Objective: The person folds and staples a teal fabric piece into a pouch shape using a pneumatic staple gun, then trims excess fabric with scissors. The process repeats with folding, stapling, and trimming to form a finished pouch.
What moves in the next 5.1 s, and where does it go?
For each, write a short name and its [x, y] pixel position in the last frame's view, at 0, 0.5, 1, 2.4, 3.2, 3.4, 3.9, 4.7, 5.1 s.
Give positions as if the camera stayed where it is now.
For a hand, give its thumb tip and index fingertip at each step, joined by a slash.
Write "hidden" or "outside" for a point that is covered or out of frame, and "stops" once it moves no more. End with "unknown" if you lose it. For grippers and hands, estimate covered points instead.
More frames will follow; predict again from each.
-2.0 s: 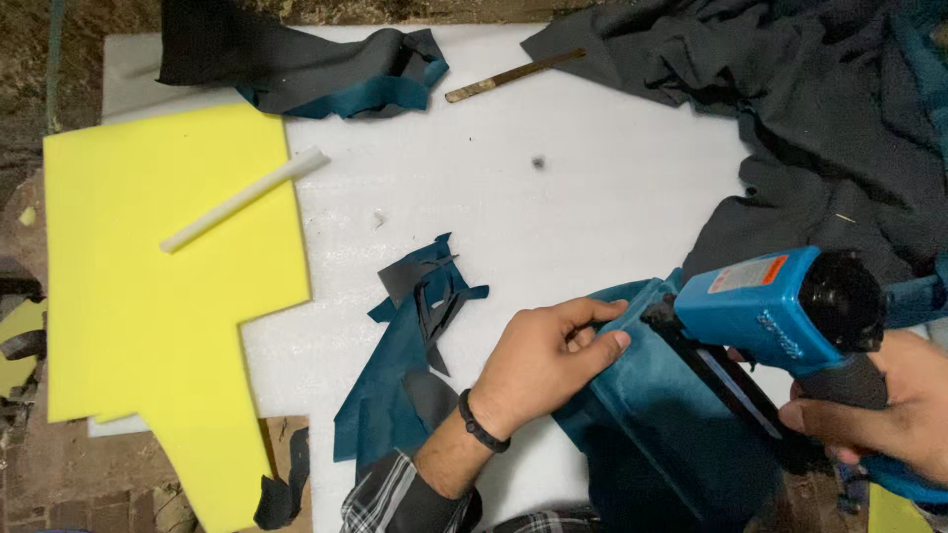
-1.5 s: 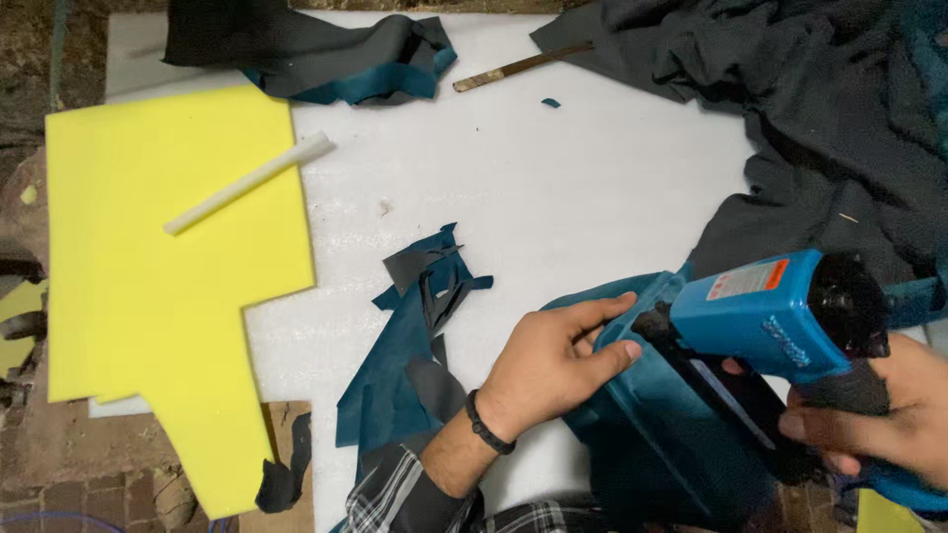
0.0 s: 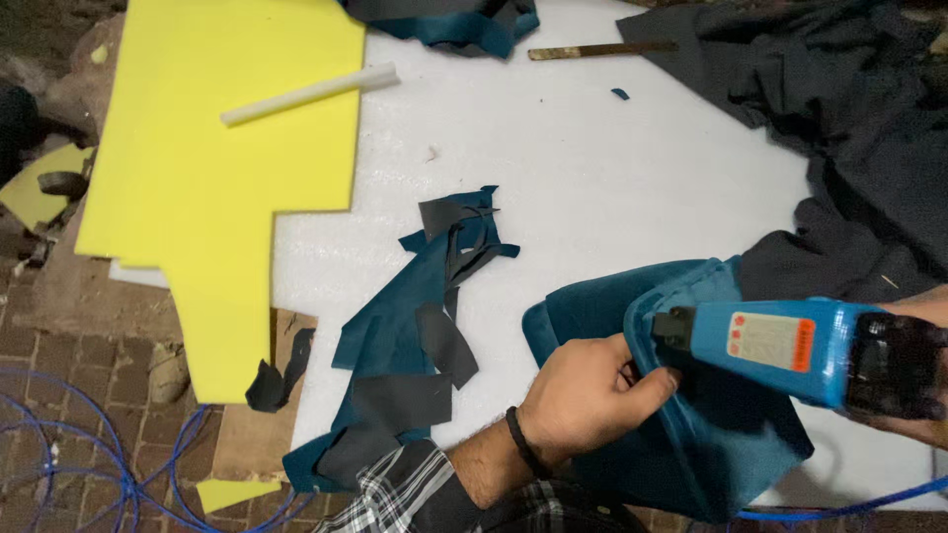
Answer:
teal fabric-covered box: [670, 385] [669, 387] [669, 390] [578, 331] [583, 359] [556, 348] [528, 323] stops
blue pneumatic staple gun: [792, 352] [779, 306] [801, 337] [713, 344] [782, 375] [782, 375] [716, 342] [747, 316] [717, 341]
left hand: [674, 379]/[637, 390] [676, 378]/[627, 391] [677, 380]/[632, 386] [547, 296]/[537, 231] [685, 345]/[656, 260] [639, 298]/[627, 224] [574, 260]/[560, 180] [586, 282]/[584, 188] [557, 229]/[564, 183]
right hand: [827, 412]/[818, 372] [833, 394]/[816, 342] [825, 362]/[808, 314] [668, 356]/[710, 309] [662, 323]/[655, 322] [637, 286]/[626, 294] [669, 348]/[706, 307] [675, 323]/[673, 299] [651, 348]/[651, 329]

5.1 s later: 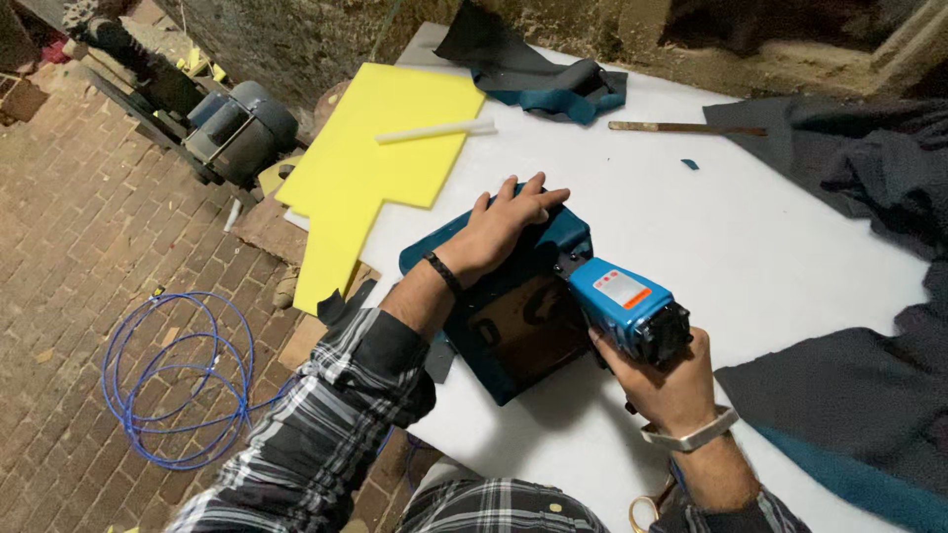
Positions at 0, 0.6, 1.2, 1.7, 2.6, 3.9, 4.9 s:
teal fabric-covered box: [507, 299] [510, 298] [511, 301] [550, 321] [543, 419] [545, 423] [557, 451]
blue pneumatic staple gun: [622, 311] [648, 309] [599, 344] [676, 404] [688, 519] [762, 460] [780, 483]
left hand: [536, 215]/[564, 193] [522, 198]/[555, 180] [517, 188]/[550, 167] [468, 311]/[471, 302] [590, 397]/[587, 360] [605, 392]/[594, 382] [613, 416]/[594, 407]
right hand: [599, 338]/[608, 325] [617, 328]/[635, 306] [576, 369]/[588, 357] [641, 421]/[662, 397] outside [616, 401]/[624, 391] [735, 489]/[796, 494]

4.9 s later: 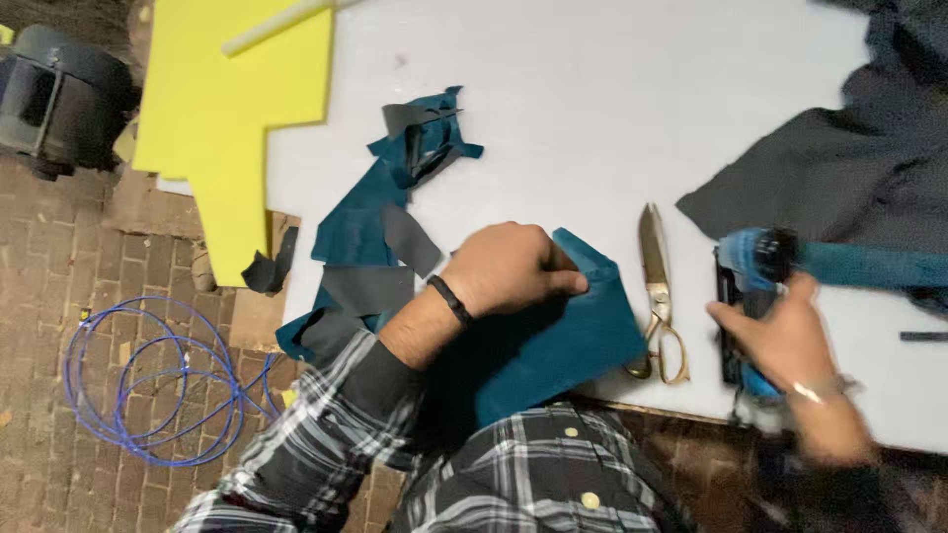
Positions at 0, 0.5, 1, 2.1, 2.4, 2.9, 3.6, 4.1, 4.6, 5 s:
teal fabric-covered box: [541, 338] [524, 342] [527, 343] [489, 348] [488, 350] [490, 354] [487, 350] [502, 340] [487, 346] [479, 350]
blue pneumatic staple gun: [755, 289] [694, 375] [688, 374] [652, 389] [644, 398] [629, 409] [613, 396] [686, 259] [633, 230] [633, 230]
left hand: [587, 285]/[567, 282] [590, 297]/[572, 293] [565, 310]/[551, 284] [531, 332]/[541, 270] [532, 316]/[532, 277] [528, 309]/[533, 276] [485, 320]/[506, 274] [482, 304]/[472, 250] [481, 293]/[486, 264] [475, 302]/[483, 281]
right hand: [715, 308]/[769, 292] [658, 422]/[673, 405] [646, 415]/[666, 418] [608, 423]/[631, 392] [591, 426]/[632, 394] [573, 431]/[598, 396] [570, 422]/[587, 420] [671, 282]/[712, 258] [528, 286]/[536, 267] [519, 281]/[524, 279]

